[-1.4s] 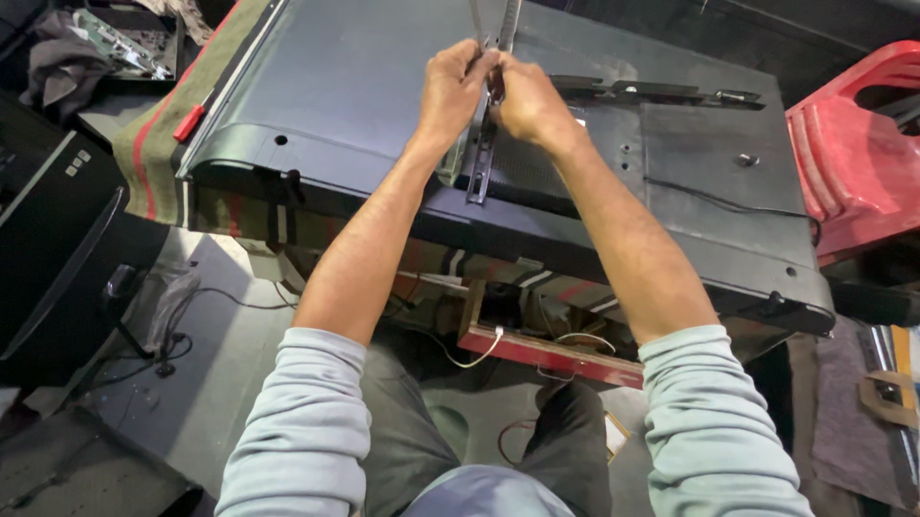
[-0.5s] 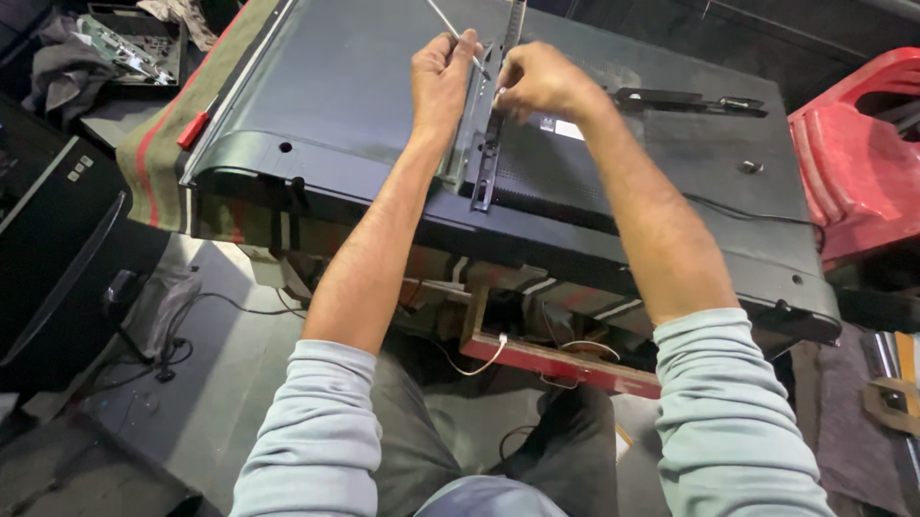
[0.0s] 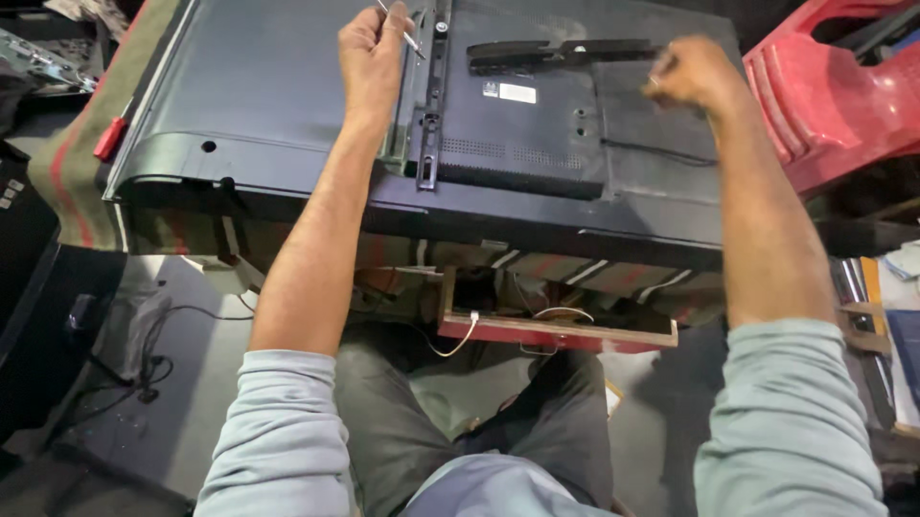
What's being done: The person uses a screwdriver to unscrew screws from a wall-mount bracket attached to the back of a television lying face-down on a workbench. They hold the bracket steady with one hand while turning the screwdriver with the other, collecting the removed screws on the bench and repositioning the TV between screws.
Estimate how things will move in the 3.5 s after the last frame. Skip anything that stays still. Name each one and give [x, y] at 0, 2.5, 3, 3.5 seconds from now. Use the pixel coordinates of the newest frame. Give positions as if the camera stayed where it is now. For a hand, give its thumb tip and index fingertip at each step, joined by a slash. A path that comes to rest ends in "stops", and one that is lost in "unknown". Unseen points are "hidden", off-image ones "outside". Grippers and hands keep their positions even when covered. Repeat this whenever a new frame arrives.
orange-handled screwdriver: [398, 26] outside outside outside
left hand: [401, 5]/[409, 33] outside outside outside

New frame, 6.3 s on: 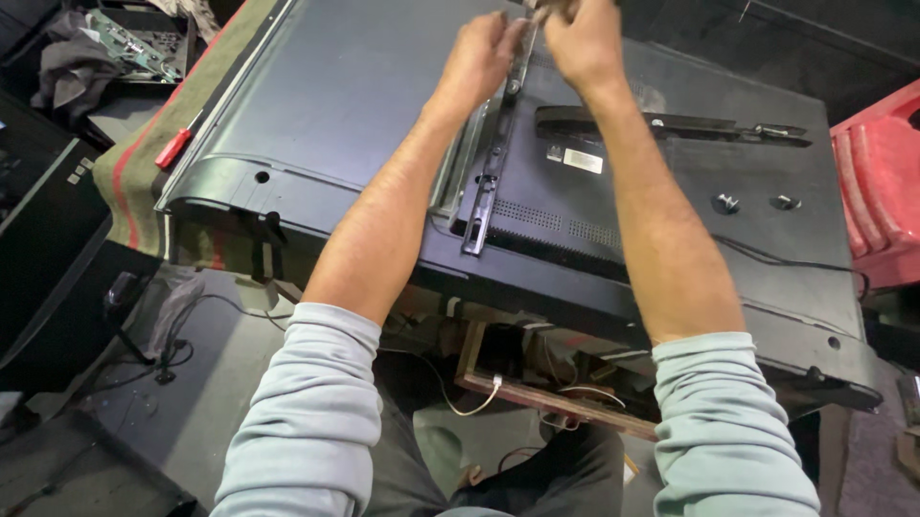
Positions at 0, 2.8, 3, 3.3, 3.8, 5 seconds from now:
orange-handled screwdriver: [529, 14] hidden hidden [484, 62] [502, 59] [578, 12]
black metal wall-mount bracket: [502, 129] [763, 209] [877, 221] [848, 246] [813, 213] [813, 213]

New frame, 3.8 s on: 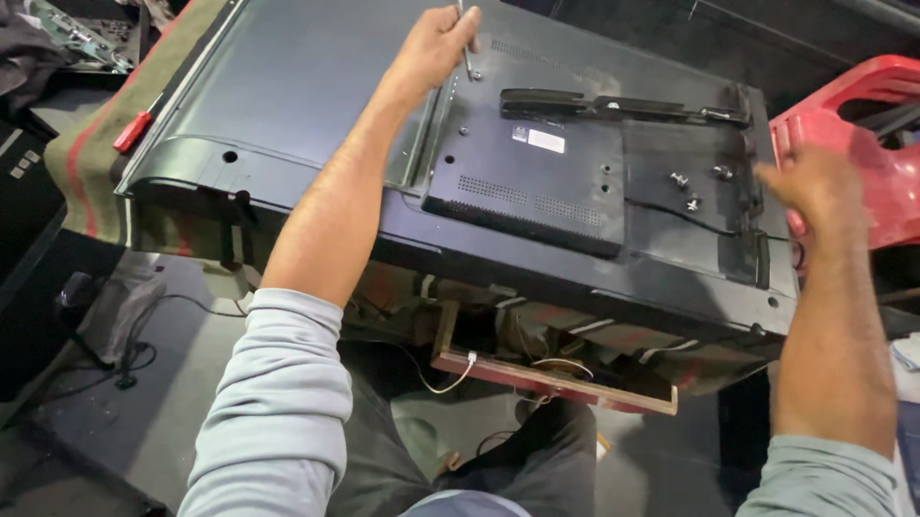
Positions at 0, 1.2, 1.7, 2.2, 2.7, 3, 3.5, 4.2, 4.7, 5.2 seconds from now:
orange-handled screwdriver: [464, 36] outside outside outside outside outside outside outside outside outside
left hand: [483, 8]/[477, 46] [473, 49]/[490, 28] [475, 11]/[486, 20] [473, 7]/[478, 11] [471, 2]/[477, 11] [469, 2]/[476, 7] [468, 0]/[474, 10] [464, 53]/[461, 45] [464, 60]/[458, 47] [463, 61]/[458, 49]
right hand: [748, 166]/[780, 150] outside outside outside outside outside outside outside outside outside

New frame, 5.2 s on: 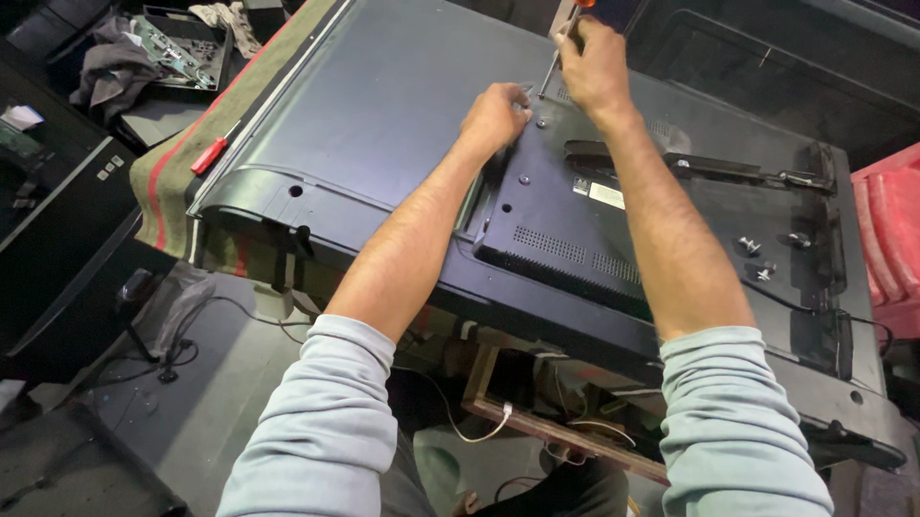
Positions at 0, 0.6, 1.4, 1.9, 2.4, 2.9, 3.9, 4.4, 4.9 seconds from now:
left hand: [529, 113]/[524, 100] [528, 114]/[523, 101] [528, 112]/[524, 100] [514, 80]/[520, 85] [498, 73]/[512, 66] [504, 76]/[516, 69] [516, 74]/[523, 76] [517, 76]/[523, 76] [527, 88]/[532, 88]
right hand: [553, 22]/[558, 22] [554, 27]/[566, 39] [537, 32]/[538, 46] [536, 34]/[539, 51] [538, 27]/[540, 46] stops

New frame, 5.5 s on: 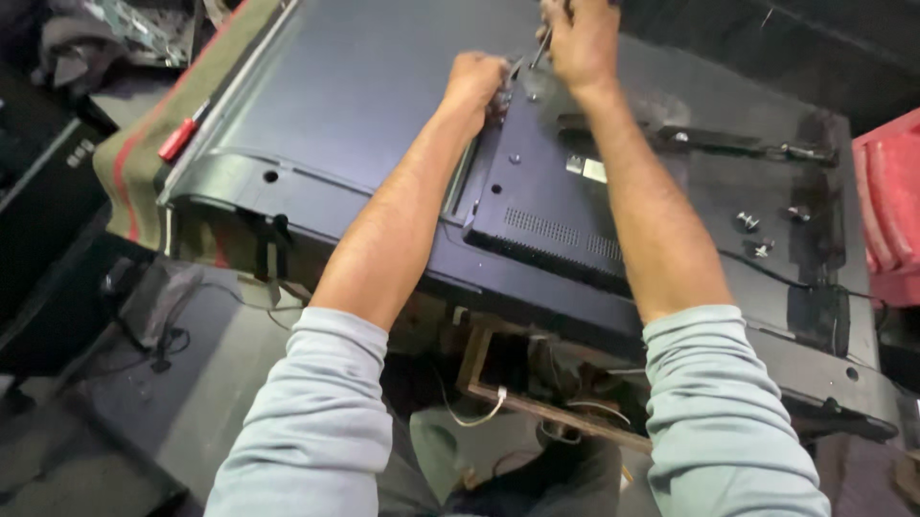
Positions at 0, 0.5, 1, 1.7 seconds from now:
left hand: [513, 57]/[517, 66] [489, 54]/[503, 69] [524, 81]/[506, 78] [523, 84]/[511, 92]
right hand: outside/[537, 8] outside [518, 7]/[515, 14] [517, 4]/[517, 4]

